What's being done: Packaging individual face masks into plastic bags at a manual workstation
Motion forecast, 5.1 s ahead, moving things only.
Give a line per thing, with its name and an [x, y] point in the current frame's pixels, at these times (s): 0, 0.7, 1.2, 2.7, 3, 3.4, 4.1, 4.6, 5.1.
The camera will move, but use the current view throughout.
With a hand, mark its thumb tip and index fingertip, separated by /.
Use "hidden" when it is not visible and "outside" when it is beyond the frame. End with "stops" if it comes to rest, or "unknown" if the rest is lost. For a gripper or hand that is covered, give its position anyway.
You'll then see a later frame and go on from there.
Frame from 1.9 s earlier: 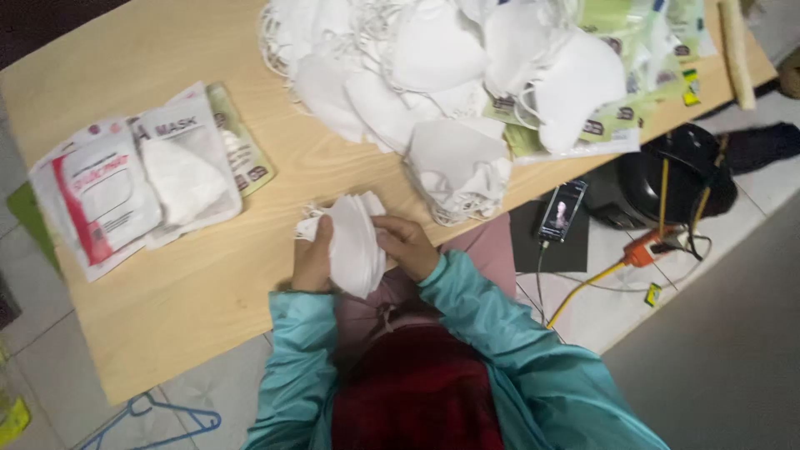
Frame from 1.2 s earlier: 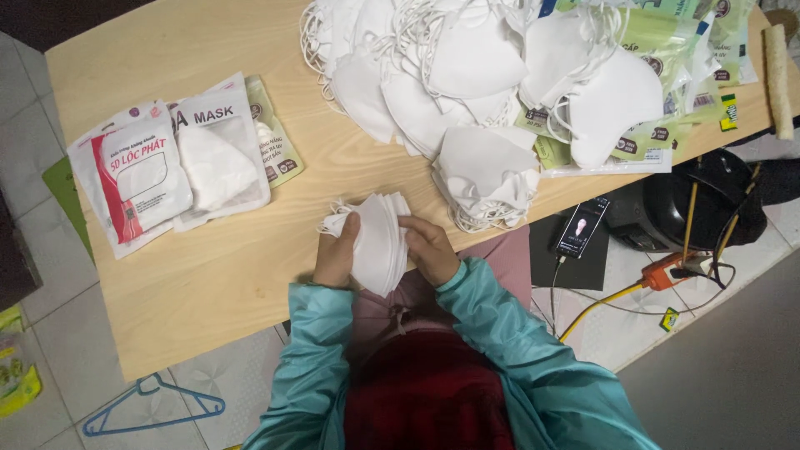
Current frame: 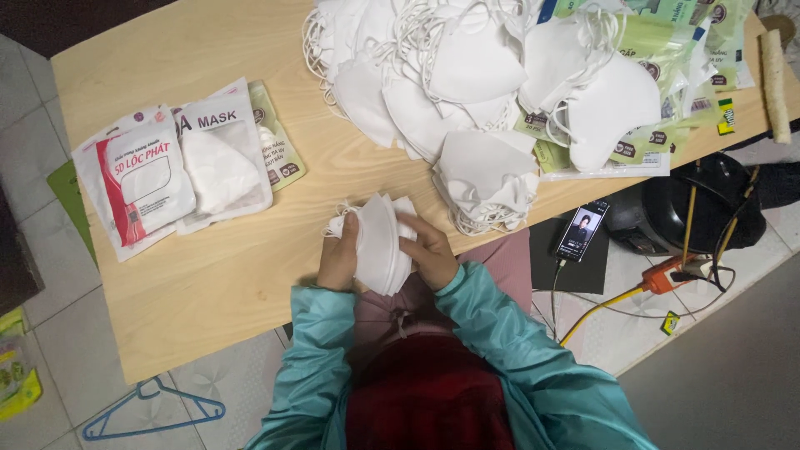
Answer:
stack of white face masks: [381, 243] [383, 243] [380, 243] [356, 224] [369, 253] [377, 257] [340, 240] [363, 259] [372, 234]
light green plastic mask bag: [618, 149] [618, 149] [618, 149] [618, 149] [618, 149] [610, 148] [676, 27] [305, 181] [258, 269]
left hand: [350, 209]/[364, 214] [354, 208]/[365, 212] [357, 209]/[366, 217] [481, 205]/[463, 139] [605, 223]/[611, 207] [601, 166]/[608, 154] outside [206, 159]/[218, 187] [192, 267]/[165, 260]
right hand: [403, 237]/[402, 210] [407, 230]/[407, 200] [392, 240]/[398, 206] [374, 239]/[383, 206] [399, 222]/[407, 187] [551, 269]/[552, 236] [398, 242]/[401, 216] [369, 240]/[373, 214] [379, 222]/[389, 197]

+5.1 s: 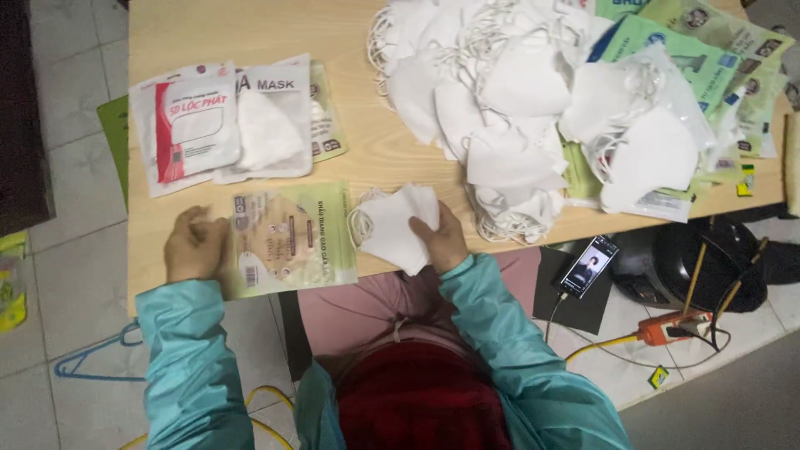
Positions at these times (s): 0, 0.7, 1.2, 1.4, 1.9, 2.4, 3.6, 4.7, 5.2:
stack of white face masks: [400, 226] [398, 219] [367, 224] [365, 229] [362, 229] [375, 226] [360, 231] [342, 234] [333, 288]
light green plastic mask bag: [285, 238] [290, 233] [305, 225] [314, 223] [311, 217] [301, 219] [290, 225] [354, 241] [345, 271]
left hand: [225, 221]/[201, 210] [340, 241]/[324, 219] [355, 228]/[352, 217] [356, 226]/[353, 218] [356, 224]/[352, 225] [350, 238]/[346, 234] [320, 236]/[317, 231] [373, 257]/[360, 235] [324, 279]/[318, 259]
right hand: [410, 217]/[423, 196] [413, 212]/[425, 193] [387, 214]/[385, 194] [383, 227]/[395, 198] [371, 251]/[355, 229] [348, 268]/[343, 245] [374, 238]/[389, 192] [365, 246]/[372, 247] [402, 216]/[397, 205]

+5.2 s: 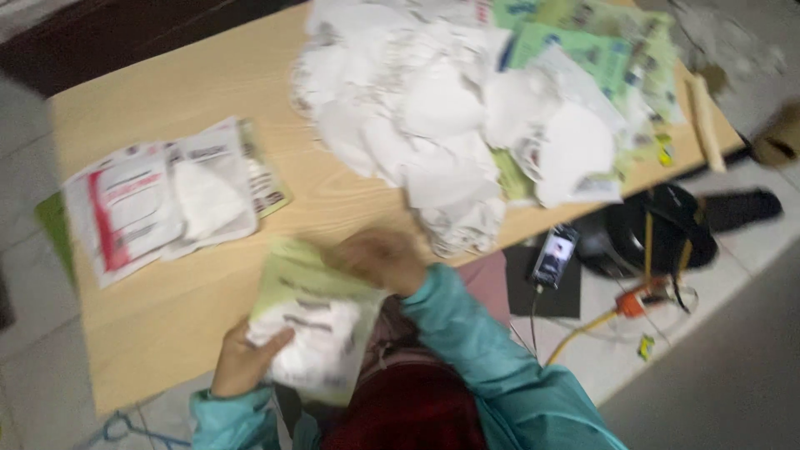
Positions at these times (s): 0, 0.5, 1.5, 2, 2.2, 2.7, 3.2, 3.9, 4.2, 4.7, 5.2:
stack of white face masks: [304, 340] [242, 173] [287, 158] stops
light green plastic mask bag: [312, 320] [234, 157] [281, 148] stops
small bunch of white face masks: [452, 185] [452, 185] [452, 185] [452, 185] [452, 185] [445, 178] [424, 185] [353, 289] [378, 303] [372, 270] [374, 283]
left hand: [291, 334]/[282, 314] [222, 165]/[202, 164] [355, 251]/[349, 244] [350, 253]/[347, 248] [352, 253]/[349, 246] [352, 256]/[351, 250] [351, 256]/[350, 251] [352, 296]/[313, 258] [360, 296]/[358, 286] [322, 275]/[321, 265] [345, 282]/[344, 269]
right hand: [351, 257]/[346, 246] [366, 262]/[363, 254] [360, 262]/[354, 253] [361, 267]/[355, 259] [415, 219]/[411, 207] [434, 204]/[437, 183] [424, 210]/[429, 192] [374, 283]/[357, 275] [375, 284]/[370, 261] [432, 240]/[430, 229] [379, 281]/[394, 247]

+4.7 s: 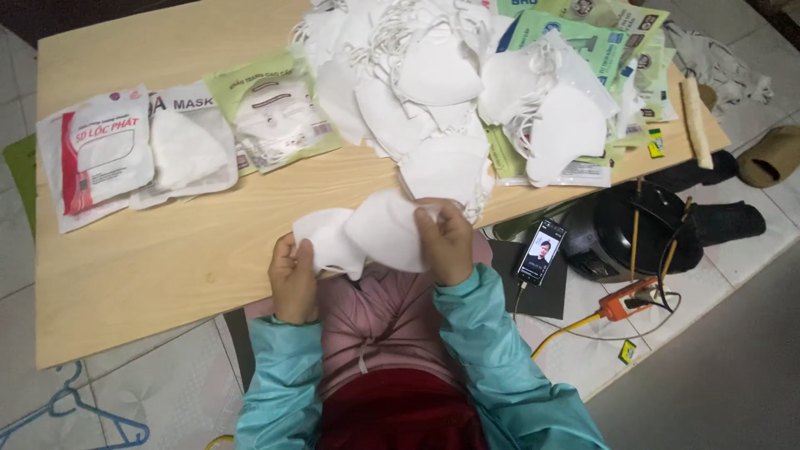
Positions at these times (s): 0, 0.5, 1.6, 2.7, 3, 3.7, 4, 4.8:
small bunch of white face masks: [356, 238] [357, 251] [350, 234] [356, 234] [349, 222] [355, 230] stops
white face mask: hidden hidden [445, 171] [423, 174] [357, 216] hidden hidden hidden
left hand: [304, 241]/[305, 231] [328, 248]/[328, 235] [330, 261]/[312, 240] [330, 222]/[336, 215] [320, 227]/[329, 226] [321, 228]/[317, 208] [322, 227]/[326, 213] [322, 224]/[308, 204]
right hand: [421, 211]/[419, 200] [363, 249]/[381, 217] [374, 234]/[374, 245] [407, 200]/[407, 196] [339, 246]/[341, 242] [423, 194]/[430, 177] [432, 185]/[433, 179] [419, 198]/[423, 178]

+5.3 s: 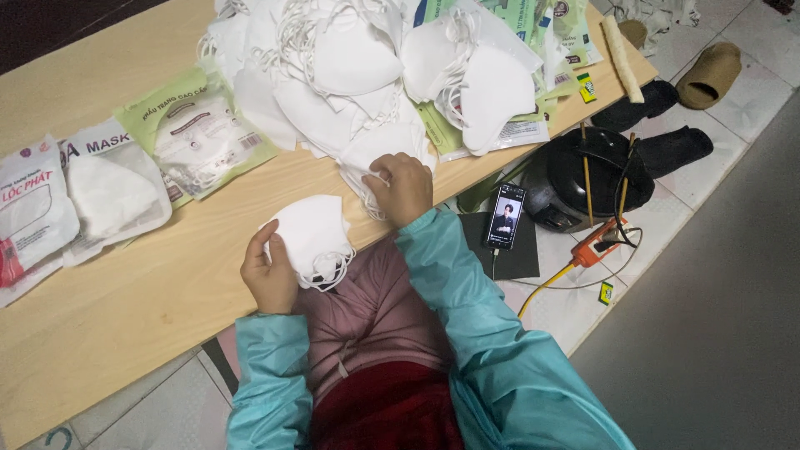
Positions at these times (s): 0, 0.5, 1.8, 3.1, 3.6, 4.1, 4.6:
white face mask: [378, 156] [328, 199] hidden hidden hidden hidden hidden
white face mask: hidden hidden [385, 158] [372, 161] [307, 223] hidden hidden
white face mask: hidden hidden hidden hidden [385, 160] [378, 151] [304, 223]
left hand: [275, 239]/[275, 225] [266, 235]/[276, 225] [259, 237]/[278, 234] [272, 238]/[271, 227] [276, 240]/[273, 234] [273, 239]/[270, 228] [253, 243]/[276, 239]
right hand: [368, 178]/[372, 169] [312, 219]/[313, 215] [295, 257]/[293, 248] [361, 179]/[356, 169] [306, 231]/[305, 222] [368, 179]/[367, 173] [301, 242]/[298, 235]

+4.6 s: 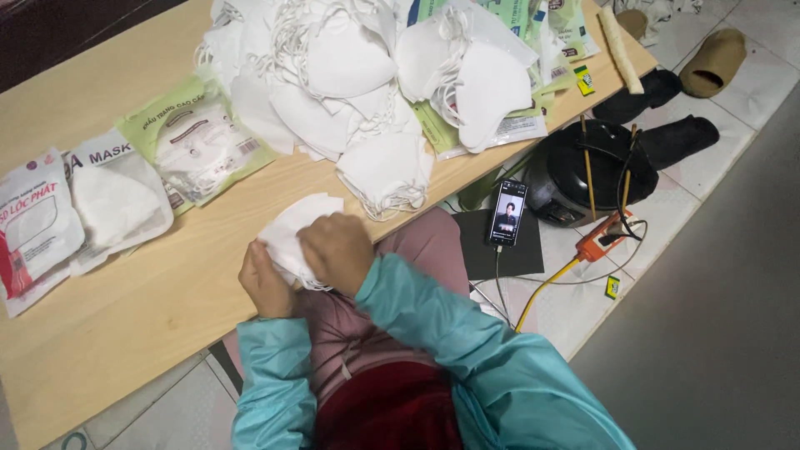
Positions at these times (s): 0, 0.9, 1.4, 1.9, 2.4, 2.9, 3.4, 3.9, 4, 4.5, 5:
small bunch of white face masks: [298, 235] [313, 237] [301, 236] [308, 238] [308, 245] [317, 238] [318, 237] [315, 240] [307, 248] [314, 240] [314, 239]
white face mask: [384, 165] [376, 161] [305, 227] hidden hidden hidden hidden hidden hidden hidden hidden
white face mask: hidden hidden [385, 167] [380, 161] [325, 206] hidden hidden hidden hidden hidden hidden
white face mask: hidden hidden hidden hidden hidden [384, 159] [379, 161] [345, 181] [315, 216] [313, 233] hidden
left hand: [255, 246]/[277, 241] [275, 240]/[273, 229] [269, 240]/[274, 234] [271, 241]/[259, 226] [272, 239]/[276, 231] [276, 239]/[275, 231] [289, 241]/[277, 228] [289, 238]/[285, 231] stops
right hand: [301, 244]/[298, 237] [378, 179]/[375, 172] [310, 249]/[303, 241] [369, 205]/[370, 183] [331, 227]/[327, 215] [349, 201]/[352, 184] [380, 187]/[376, 175] [357, 199]/[350, 182] [337, 223]/[328, 206] [353, 207]/[356, 182] [377, 176]/[376, 170]

